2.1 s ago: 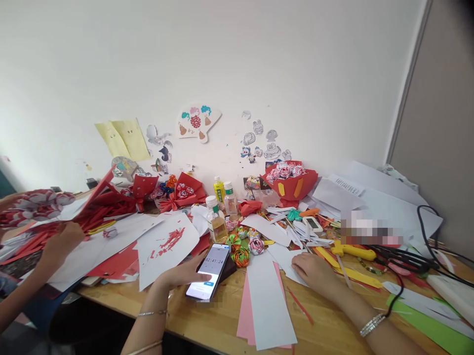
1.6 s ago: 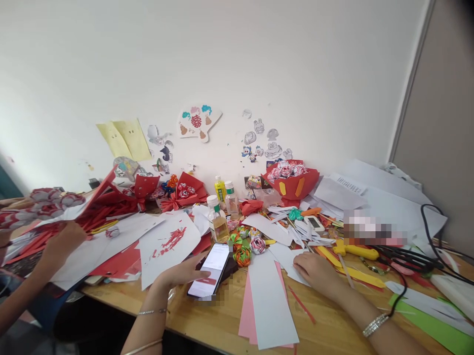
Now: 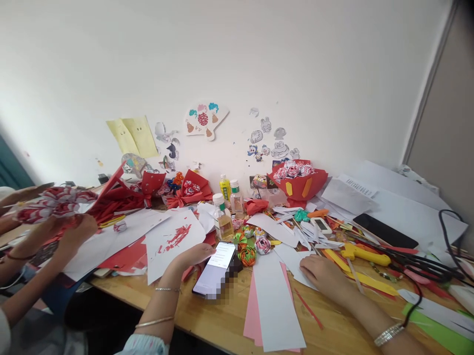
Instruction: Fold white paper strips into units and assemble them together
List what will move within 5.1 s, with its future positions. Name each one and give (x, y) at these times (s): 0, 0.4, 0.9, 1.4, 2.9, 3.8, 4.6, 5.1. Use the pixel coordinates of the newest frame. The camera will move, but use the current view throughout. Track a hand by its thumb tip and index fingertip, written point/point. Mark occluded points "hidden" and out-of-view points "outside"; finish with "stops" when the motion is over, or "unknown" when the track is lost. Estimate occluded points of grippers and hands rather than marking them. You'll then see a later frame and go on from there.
white paper strip: (298, 264) (298, 264) (298, 264) (298, 264) (298, 264) (309, 259) stops
left hand: (218, 251)/(213, 260) (220, 249)/(213, 257) (222, 249)/(215, 256) (223, 258)/(217, 255) (263, 261)/(250, 245) (302, 247)/(301, 254) (303, 249)/(305, 254) (304, 251)/(306, 255)
right hand: (304, 264)/(305, 274) (304, 265)/(304, 274) (304, 265)/(304, 274) (304, 265)/(305, 274) (306, 262)/(304, 269) (312, 250)/(309, 256) stops

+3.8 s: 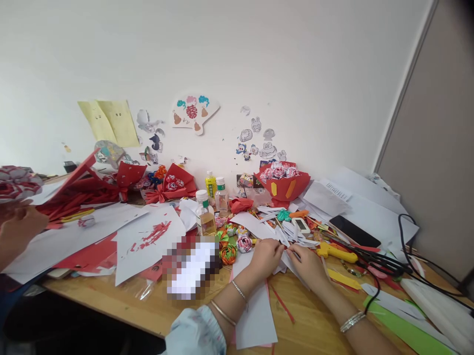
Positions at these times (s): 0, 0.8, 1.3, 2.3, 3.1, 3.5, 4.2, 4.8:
white paper strip: (287, 258) (285, 262) (286, 261) (285, 261) (284, 238) stops
left hand: (281, 246)/(280, 253) (282, 249)/(283, 254) (282, 251)/(284, 254) (285, 255)/(283, 258) (278, 241)/(277, 246) (284, 243)/(278, 246) (290, 250)/(283, 255) (290, 251)/(289, 258)
right hand: (290, 250)/(287, 255) (287, 252)/(284, 255) (289, 251)/(286, 257) (286, 251)/(287, 259) (285, 253)/(282, 251) (288, 247)/(286, 249) (288, 246)/(287, 248) (288, 249)/(288, 244)

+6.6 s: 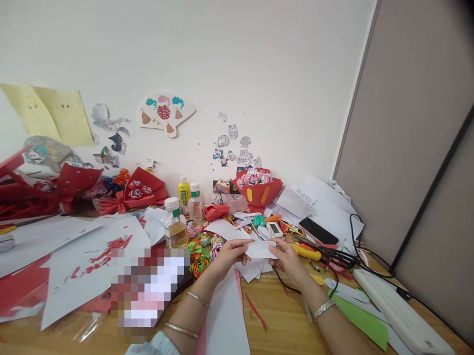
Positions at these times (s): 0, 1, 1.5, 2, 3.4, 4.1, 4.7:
white paper strip: (260, 249) (259, 265) (261, 269) (262, 268) (262, 274) (262, 269) (259, 243)
left hand: (249, 247)/(254, 242) (259, 261)/(259, 255) (259, 249)/(259, 257) (260, 251)/(255, 256) (258, 256)/(257, 260) (257, 261)/(257, 266) (253, 248)/(251, 251)
right hand: (270, 247)/(268, 242) (265, 252)/(258, 250) (262, 257)/(254, 252) (261, 253)/(258, 257) (260, 257)/(260, 261) (262, 255)/(260, 262) (259, 261)/(253, 259)

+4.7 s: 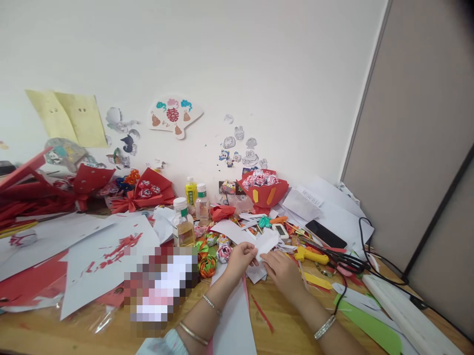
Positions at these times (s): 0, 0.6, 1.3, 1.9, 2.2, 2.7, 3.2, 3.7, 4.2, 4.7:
white paper strip: (265, 245) (266, 245) (264, 247) (264, 244) (265, 245) (267, 245) (269, 245) (267, 251) (264, 249) (264, 255)
left hand: (259, 249)/(256, 252) (267, 255)/(260, 256) (269, 257)/(264, 262) (269, 258)/(265, 264) (271, 262)/(264, 267) (270, 259)/(261, 264) (263, 254)/(258, 260) (257, 252)/(258, 261) (255, 246)/(258, 240) (256, 250)/(260, 244)
right hand: (265, 262)/(259, 260) (267, 256)/(265, 254) (268, 257)/(265, 254) (269, 257)/(264, 252) (270, 257)/(265, 250) (269, 256)/(268, 248) (269, 255)/(268, 253) (278, 245)/(275, 247) (275, 248)/(269, 242) (272, 252)/(267, 253)

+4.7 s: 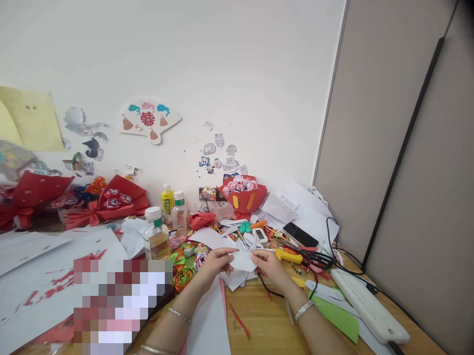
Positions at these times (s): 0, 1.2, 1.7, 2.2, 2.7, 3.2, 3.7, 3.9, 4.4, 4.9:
white paper strip: (244, 260) (243, 268) (244, 271) (244, 269) (244, 269) (238, 279) (240, 262) (240, 257) stops
left hand: (236, 256)/(240, 250) (243, 261)/(241, 267) (246, 264)/(242, 271) (242, 263)/(238, 271) (240, 266)/(240, 276) (241, 275)/(235, 287) (241, 262)/(235, 264) (241, 255)/(233, 261) (238, 255)/(233, 256) (237, 254)/(238, 249)
right hand: (251, 256)/(247, 259) (248, 262)/(244, 266) (247, 265)/(245, 269) (249, 262)/(246, 266) (252, 259)/(248, 257) (246, 270)/(240, 263) (250, 255)/(248, 250) (242, 266)/(242, 265) (249, 256)/(247, 258) (250, 255)/(246, 251)

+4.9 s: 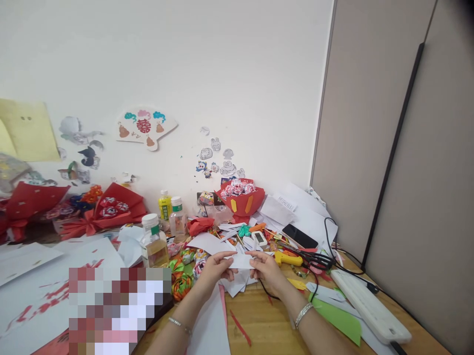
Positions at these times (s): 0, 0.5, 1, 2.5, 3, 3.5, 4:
white paper strip: (241, 261) (241, 268) (244, 271) (244, 271) (241, 267) stops
left hand: (236, 258)/(237, 253) (238, 257)/(237, 265) (243, 266)/(241, 270) (241, 268)/(241, 269) (238, 266)/(240, 263) (237, 258)/(238, 268) (233, 253)/(239, 260)
right hand: (249, 259)/(245, 255) (249, 263)/(245, 263) (247, 266)/(246, 277) (248, 271)/(245, 269) (243, 276)/(240, 270) (243, 273)/(242, 274) (245, 271)/(251, 280)

